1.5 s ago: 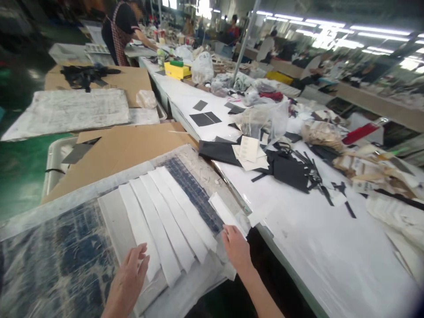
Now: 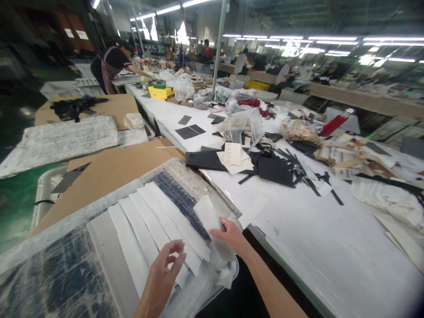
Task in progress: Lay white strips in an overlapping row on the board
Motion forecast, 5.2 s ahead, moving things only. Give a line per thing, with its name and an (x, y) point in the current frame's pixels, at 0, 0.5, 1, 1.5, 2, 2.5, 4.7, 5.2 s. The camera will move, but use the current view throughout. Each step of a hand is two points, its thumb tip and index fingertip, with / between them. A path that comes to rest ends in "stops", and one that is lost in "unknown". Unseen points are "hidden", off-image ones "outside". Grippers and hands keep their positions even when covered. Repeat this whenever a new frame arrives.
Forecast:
stack of long white strips: (213, 227) (212, 244) (215, 256) (241, 254) (265, 271) (272, 270) outside outside
short white strip: hidden hidden hidden (210, 248) (205, 223) (203, 216) stops
left hand: (183, 254)/(181, 244) (201, 234)/(192, 222) (211, 230)/(210, 225) (213, 213)/(216, 210) (217, 202)/(215, 192) (254, 222)/(262, 219) unknown
right hand: (212, 230)/(212, 224) (208, 246)/(206, 237) (218, 234)/(204, 240) (241, 236)/(232, 243) (266, 246)/(256, 249) (272, 253)/(265, 253) outside outside

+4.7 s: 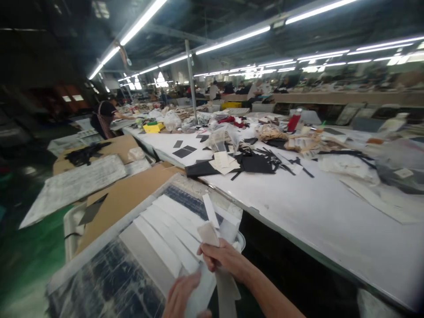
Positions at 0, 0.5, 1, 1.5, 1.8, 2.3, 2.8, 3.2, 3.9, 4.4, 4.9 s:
stack of long white strips: (221, 269) outside outside outside outside outside outside outside outside outside outside
right hand: (201, 246)/(200, 257) outside outside outside outside outside outside outside outside outside outside

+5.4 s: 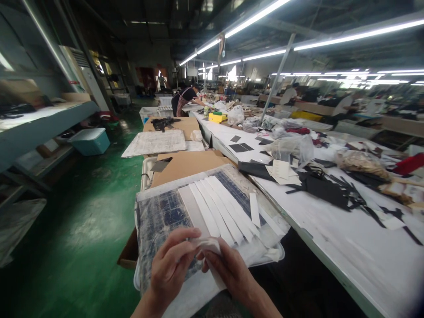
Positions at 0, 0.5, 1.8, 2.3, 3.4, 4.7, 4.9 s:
stack of long white strips: (211, 254) (215, 251) (218, 276) (221, 287) (210, 252) (227, 274) (220, 282)
single thin white strip: hidden hidden hidden hidden hidden (130, 246) (136, 238)
left hand: (192, 250)/(196, 248) (197, 255)/(199, 255) (199, 241)/(201, 251) (205, 256)/(209, 255) (208, 237)/(204, 241) (113, 248)/(112, 250) (127, 240)/(126, 239)
right hand: (210, 255)/(202, 251) (214, 254)/(206, 246) (213, 265)/(204, 263) (216, 259)/(209, 270) (211, 264)/(202, 245) (218, 258)/(214, 259) (209, 257)/(207, 261)

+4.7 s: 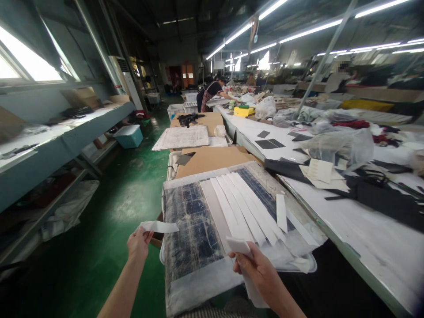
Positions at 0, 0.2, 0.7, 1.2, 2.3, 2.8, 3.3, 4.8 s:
stack of long white strips: (246, 269) (239, 276) (219, 269) (234, 254) (238, 239) (247, 243) (250, 247) (255, 252)
single thin white strip: (158, 227) (163, 221) (199, 228) (213, 224) (218, 227) (226, 230) (211, 233) hidden
left hand: (145, 226)/(144, 228) (156, 222)/(155, 221) (188, 235)/(191, 229) (199, 242)/(195, 241) (208, 257)/(203, 258) unknown
right hand: (238, 252)/(233, 253) (229, 250)/(226, 253) (218, 234)/(213, 231) (235, 218)/(233, 214) (238, 213)/(234, 210) (246, 221)/(239, 221) (252, 223)/(248, 217) (254, 233)/(249, 232)

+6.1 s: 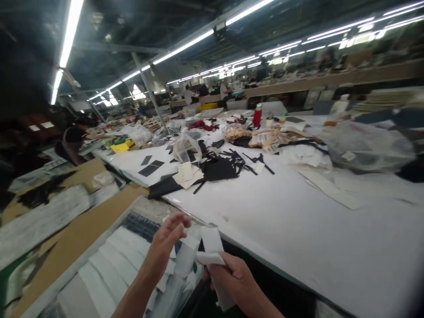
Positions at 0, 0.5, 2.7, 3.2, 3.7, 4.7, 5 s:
stack of long white strips: (215, 263) outside hidden hidden outside outside outside
left hand: (182, 223)/(183, 213) (105, 302)/(139, 282) unknown
right hand: (209, 263)/(200, 261) outside unknown

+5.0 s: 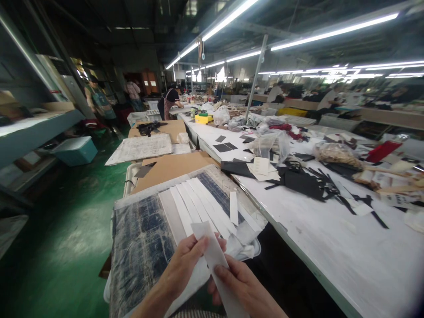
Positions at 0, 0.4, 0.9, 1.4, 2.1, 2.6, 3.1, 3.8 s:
stack of long white strips: (218, 265) (220, 278) (216, 287) (198, 270) (187, 264) (184, 251) (172, 234) (182, 229)
left hand: (206, 241)/(216, 235) (210, 258)/(219, 241) (213, 273)/(219, 251) (195, 250)/(203, 243) (184, 250)/(191, 235) (181, 235)/(185, 234) (182, 237)/(182, 234) (182, 220)/(182, 221)
right hand: (216, 266)/(209, 273) (217, 268)/(207, 271) (211, 263)/(202, 273) (196, 260)/(190, 276) (185, 255)/(181, 267) (190, 261)/(188, 277) (222, 258)/(216, 245) (183, 236)/(182, 247)

